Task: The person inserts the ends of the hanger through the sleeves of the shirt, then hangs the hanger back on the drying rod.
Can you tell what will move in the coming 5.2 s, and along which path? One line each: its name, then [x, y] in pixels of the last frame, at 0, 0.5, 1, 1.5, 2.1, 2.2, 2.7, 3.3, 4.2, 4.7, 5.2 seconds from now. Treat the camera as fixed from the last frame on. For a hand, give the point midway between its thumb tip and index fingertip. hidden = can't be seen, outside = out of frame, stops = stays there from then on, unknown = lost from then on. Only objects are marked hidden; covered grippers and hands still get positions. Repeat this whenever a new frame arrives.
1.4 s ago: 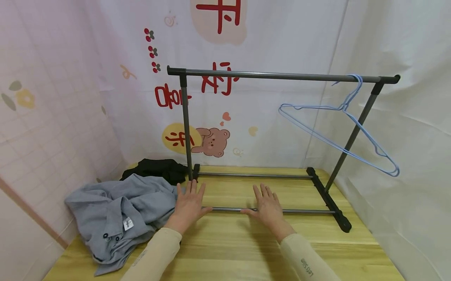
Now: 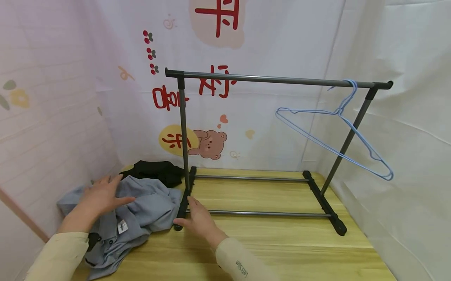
grey-blue button shirt: [127, 217] [128, 215] [137, 219] [167, 213] [236, 177] [242, 175] [237, 209] [231, 209] [235, 204] [238, 201] [248, 198]
left hand: [126, 189] [94, 198] unknown
right hand: [181, 209] [165, 210] [170, 230] [197, 208] [249, 157] [253, 156] [256, 180] [258, 200] [240, 197] [255, 170] [274, 155]

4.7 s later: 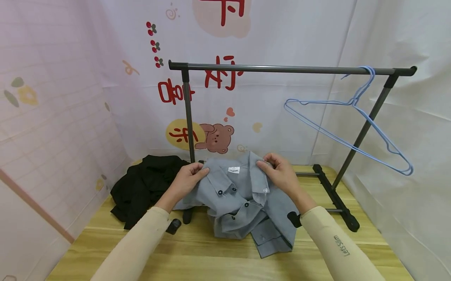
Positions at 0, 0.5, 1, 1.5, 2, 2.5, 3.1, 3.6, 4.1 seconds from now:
grey-blue button shirt: [240, 201] [250, 197] [242, 203] [236, 216] [236, 217] [235, 214] [237, 214] [239, 211] [238, 217]
left hand: [209, 171] [208, 182] [200, 171] [192, 200] [203, 200] [190, 188] [182, 203] [177, 187] [176, 197]
right hand: [262, 165] [282, 150] [278, 169] [266, 194] [243, 208] [256, 189] [290, 212] [297, 200] [285, 201]

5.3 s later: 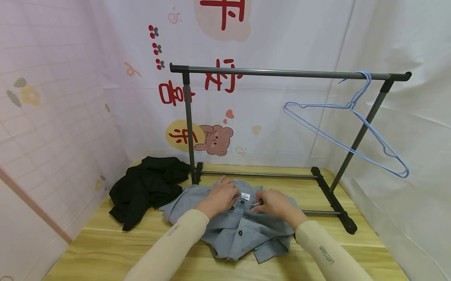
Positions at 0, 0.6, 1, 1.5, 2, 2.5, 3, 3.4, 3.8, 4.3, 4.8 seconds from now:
light blue wire hanger: [346, 129] [346, 129] [346, 129] [346, 129] [346, 129] [346, 128] [359, 129] [363, 147] [354, 162] [325, 182] [303, 188]
left hand: [239, 199] [218, 185] [215, 193] [215, 193] [218, 201] [217, 199] [218, 199] [218, 200] [219, 200] [219, 199] [219, 196]
right hand: [256, 210] [256, 199] [274, 181] [341, 133] [376, 127] [366, 126] [385, 131] [389, 152] [375, 170] [347, 187] [323, 187]

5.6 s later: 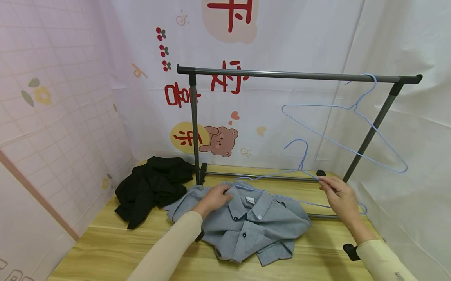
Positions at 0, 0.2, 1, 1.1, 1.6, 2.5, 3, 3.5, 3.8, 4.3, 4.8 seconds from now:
grey-blue button shirt: [242, 221] [241, 221] [240, 221] [240, 221] [239, 219] [240, 221] [244, 219] [246, 218] [248, 217] stops
light blue wire hanger: [300, 187] [299, 188] [266, 191] [262, 191] [250, 192] [251, 197] [260, 197] [267, 194] [273, 193] [279, 192] [282, 192]
left hand: [232, 194] [227, 194] [229, 189] [230, 189] [236, 183] [247, 187] [228, 189] [199, 190] [186, 195] [174, 178] [175, 187]
right hand: [322, 182] [323, 183] [287, 181] [283, 181] [266, 182] [250, 193] [264, 189] [270, 184] [273, 182] [283, 182] [286, 182]

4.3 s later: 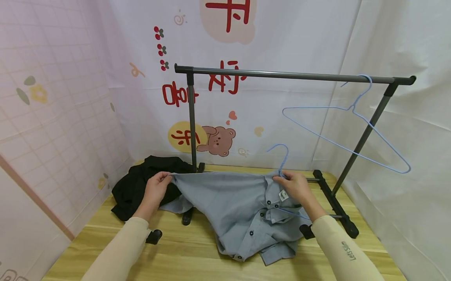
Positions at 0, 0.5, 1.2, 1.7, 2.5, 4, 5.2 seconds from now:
light blue wire hanger: [276, 191] [279, 192] [282, 194] [287, 194] [287, 194] [276, 191] [238, 188]
left hand: [172, 177] [173, 186] [148, 184] [149, 183] [100, 190] [203, 182] [229, 182]
right hand: [280, 181] [283, 181] [284, 182] [293, 182] [289, 183] [276, 181] [260, 178]

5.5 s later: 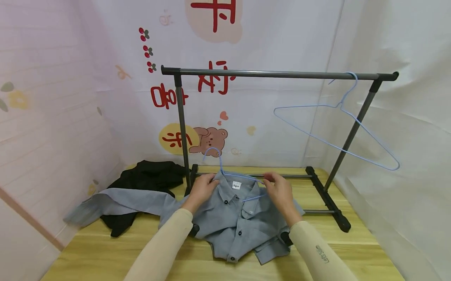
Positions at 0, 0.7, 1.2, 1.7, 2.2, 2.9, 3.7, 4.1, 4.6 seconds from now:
light blue wire hanger: [227, 189] [226, 188] [224, 187] [219, 188] [216, 189] [215, 190] [225, 188] [222, 190] [240, 186]
left hand: [219, 183] [216, 184] [214, 183] [210, 182] [207, 184] [208, 184] [218, 182] [215, 184] [216, 186]
right hand: [264, 178] [246, 204] [264, 199] [274, 183] [274, 183] [275, 184] [241, 190] [257, 182] [257, 182]

